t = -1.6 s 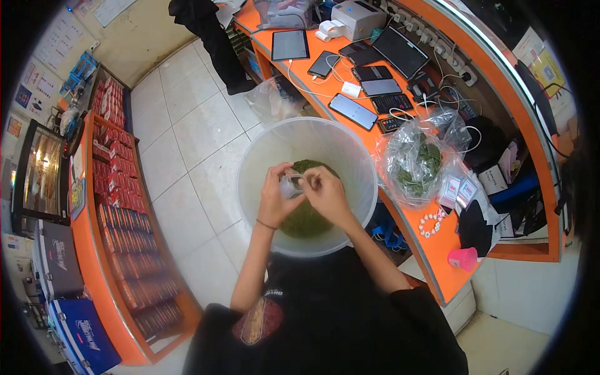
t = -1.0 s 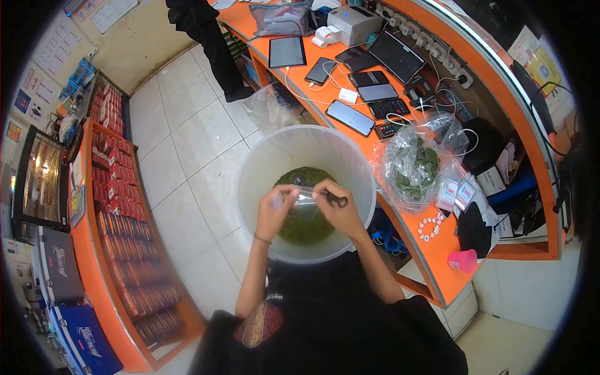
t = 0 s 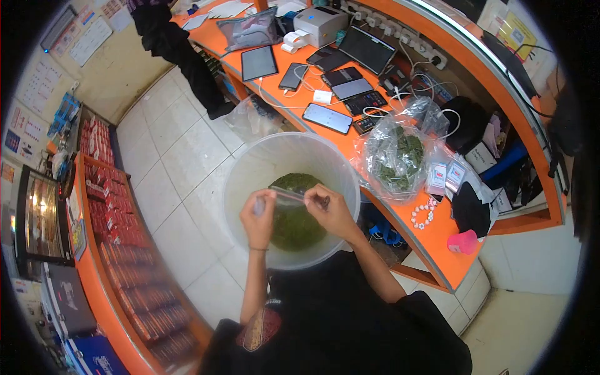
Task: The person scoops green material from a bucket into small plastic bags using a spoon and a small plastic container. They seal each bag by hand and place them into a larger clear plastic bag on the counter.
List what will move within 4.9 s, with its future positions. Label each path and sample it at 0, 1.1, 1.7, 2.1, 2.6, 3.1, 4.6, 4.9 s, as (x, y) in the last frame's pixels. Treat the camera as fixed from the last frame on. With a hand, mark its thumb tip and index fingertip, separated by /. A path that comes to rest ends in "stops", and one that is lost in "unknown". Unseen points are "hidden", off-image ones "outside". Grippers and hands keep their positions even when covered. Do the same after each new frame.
black long-handled spoon: (313, 197) (320, 195) (321, 196) (313, 197) (303, 199) (295, 194) (306, 201) (320, 174)
bunch of empty small plastic bags: (259, 206) (279, 199) (263, 209) (282, 211) (274, 213) (266, 215) (238, 213) (256, 207)
small clear zip bag: hidden (297, 194) (289, 188) (287, 198) (285, 207) (272, 207) (242, 201) (263, 199)
left hand: (272, 193)/(271, 193) (286, 191)/(289, 179) (274, 194)/(272, 189) (291, 202)/(288, 203) (284, 208)/(277, 189) (280, 209)/(267, 199) (258, 196)/(229, 188) (273, 200)/(248, 185)
right hand: (306, 201)/(309, 198) (305, 195)/(303, 194) (307, 192)/(307, 190) (298, 204)/(303, 203) (294, 200)/(299, 191) (280, 199)/(283, 190) (314, 175)/(308, 191) (335, 164)/(323, 169)

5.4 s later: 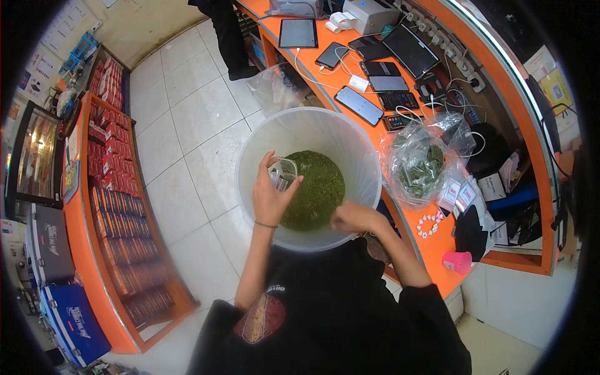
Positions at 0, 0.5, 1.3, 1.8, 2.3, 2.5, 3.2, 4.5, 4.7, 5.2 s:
black long-handled spoon: hidden hidden (313, 172) (335, 181) (340, 167) (340, 173) (336, 183) (338, 187) (347, 187) (350, 187)
bunch of empty small plastic bags: (277, 178) (270, 177) (275, 178) (286, 182) (292, 190) (291, 189) (289, 192) (299, 195) (268, 180) (370, 157)
small clear zip bag: (286, 172) (278, 169) (282, 171) (296, 177) (317, 183) (314, 182) (310, 195) (319, 194) (300, 182) hidden
left hand: (300, 176)/(271, 149) (294, 170)/(262, 149) (294, 172)/(271, 154) (307, 181)/(287, 156) (309, 187)/(306, 187) (311, 185)/(308, 182) (299, 180)/(299, 198) (318, 188)/(318, 187) (287, 166)/(286, 164) (386, 155)/(384, 131)
right hand: (335, 210)/(337, 207) (282, 203)/(294, 208) (329, 194)/(329, 186) (325, 176)/(327, 178) (319, 163)/(319, 168) (322, 168)/(321, 173) (322, 176)/(321, 189) (329, 193)/(334, 190) (337, 195)/(341, 192) (339, 198)/(342, 194)

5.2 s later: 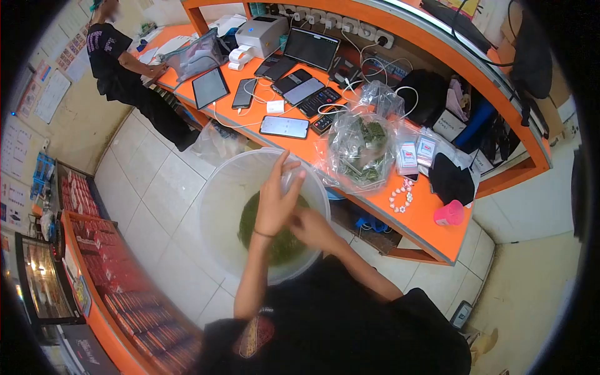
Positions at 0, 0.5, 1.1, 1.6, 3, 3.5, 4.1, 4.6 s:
black long-handled spoon: (288, 212) (292, 210) (279, 215) (267, 218) (254, 187) hidden hidden hidden
bunch of empty small plastic bags: (287, 180) (252, 216) (252, 233) (247, 235) (222, 243) (210, 249) hidden hidden
small clear zip bag: hidden (270, 210) (262, 218) (263, 236) (226, 232) (244, 230) (258, 229) (254, 230)
left hand: (299, 171)/(288, 150) (261, 204)/(254, 188) (264, 223)/(267, 221) (255, 227)/(249, 222) (238, 229)/(208, 219) (217, 230)/(197, 225) (251, 212)/(249, 205) (258, 213)/(256, 212)
right hand: (286, 225)/(288, 220) (276, 211)/(275, 210) (269, 226)/(274, 224) (265, 226)/(269, 221) (248, 190)/(255, 189) (237, 240)/(245, 244) (275, 247)/(271, 249) (267, 248)/(263, 248)

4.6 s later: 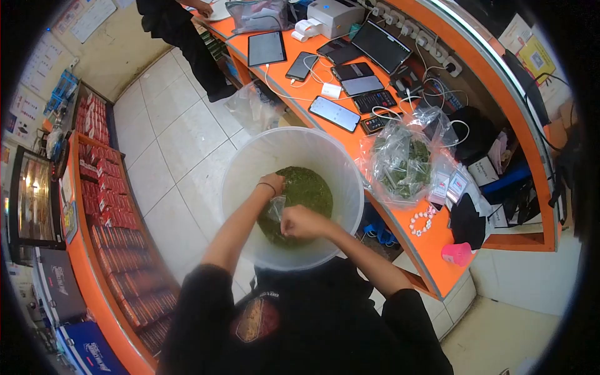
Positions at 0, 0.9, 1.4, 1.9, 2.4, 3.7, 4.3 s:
black long-handled spoon: hidden (301, 236) (323, 210) hidden hidden (304, 204) (309, 192)
bunch of empty small plastic bags: hidden hidden (285, 199) hidden hidden (273, 221) (251, 217)
small clear zip bag: (277, 208) (299, 210) (312, 211) (308, 212) (303, 205) (286, 208) (265, 201)
left hand: (281, 190)/(279, 188) (279, 202)/(280, 196) (293, 206)/(292, 202) (286, 225)/(290, 220) (296, 226)/(289, 218) (289, 217)/(276, 192) (266, 207)/(248, 187)
right hand: (287, 232)/(284, 230) (297, 230)/(293, 230) (304, 209)/(309, 207) (293, 208)/(296, 211) (294, 219)/(293, 202) (289, 205)/(287, 198) (288, 175)/(294, 180)

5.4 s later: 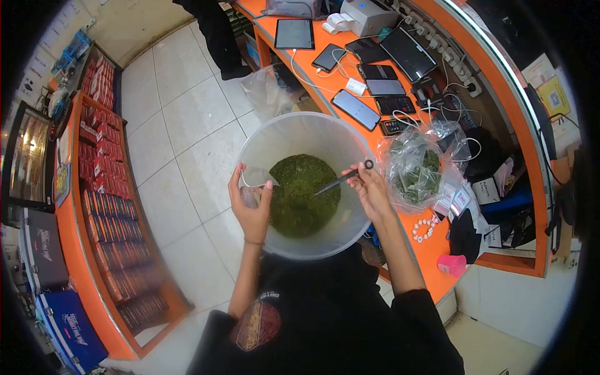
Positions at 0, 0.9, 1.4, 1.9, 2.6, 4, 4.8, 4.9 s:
black long-handled spoon: (339, 180) (329, 197) (333, 190) (349, 185) (341, 189) (324, 185) (368, 188) (361, 188)
bunch of empty small plastic bags: (248, 195) (284, 195) (290, 200) (295, 209) (288, 200) (253, 201) (291, 193) (289, 191)
small clear zip bag: (258, 181) (294, 190) (308, 195) (318, 194) (309, 188) (261, 192) (299, 188) (299, 188)
left hand: (267, 180)/(240, 162) (302, 194)/(285, 173) (312, 205)/(298, 179) (316, 218)/(314, 201) (314, 206)/(300, 174) (280, 189)/(248, 169) (314, 193)/(294, 166) (316, 191)/(294, 166)
right hand: (363, 161)/(352, 165) (336, 224)/(340, 216) (317, 190)/(321, 186) (334, 174)/(329, 179) (320, 187)/(323, 185) (342, 157)/(331, 171) (388, 198)/(373, 197) (355, 214)/(351, 209)

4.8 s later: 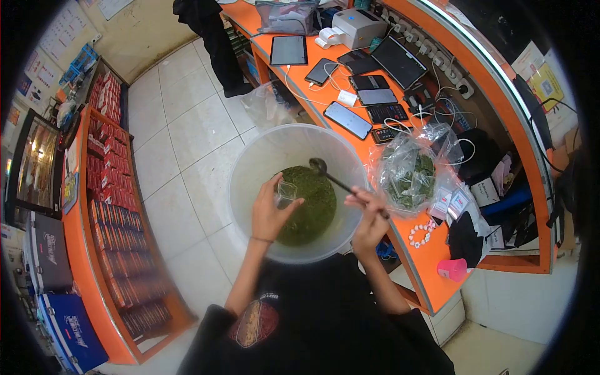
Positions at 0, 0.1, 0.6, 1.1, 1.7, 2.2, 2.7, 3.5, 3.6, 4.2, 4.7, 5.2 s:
black long-handled spoon: (347, 188) (342, 190) (320, 194) (321, 200) (324, 206) hidden hidden (331, 200) (331, 201) hidden hidden hidden
bunch of empty small plastic bags: (279, 198) (277, 196) (287, 206) (274, 210) (276, 210) (270, 182) (331, 183) (287, 193) (286, 194) (274, 192) (285, 206) (291, 213)
small clear zip bag: (287, 193) (285, 192) (294, 203) (304, 206) (302, 210) (295, 187) hidden hidden hidden hidden hidden hidden
left hand: (301, 198)/(282, 173) (302, 195)/(280, 172) (303, 206)/(292, 187) (294, 201)/(294, 198) (296, 200)/(295, 198) (285, 176)/(282, 175) (344, 173)/(349, 151) (306, 187)/(300, 176) (306, 188)/(302, 182) (293, 183)/(286, 180) (306, 195)/(308, 198) (307, 204)/(302, 204)
right hand: (367, 197)/(353, 197) (336, 214)/(334, 211) (303, 202)/(310, 197) (315, 203)/(316, 202) (311, 206)/(315, 202) (324, 215)/(327, 213) (334, 197)/(337, 195) (319, 192)/(319, 191) (316, 194)/(319, 192) (317, 198)/(314, 202) (310, 202)/(314, 205) (310, 203)/(315, 206)

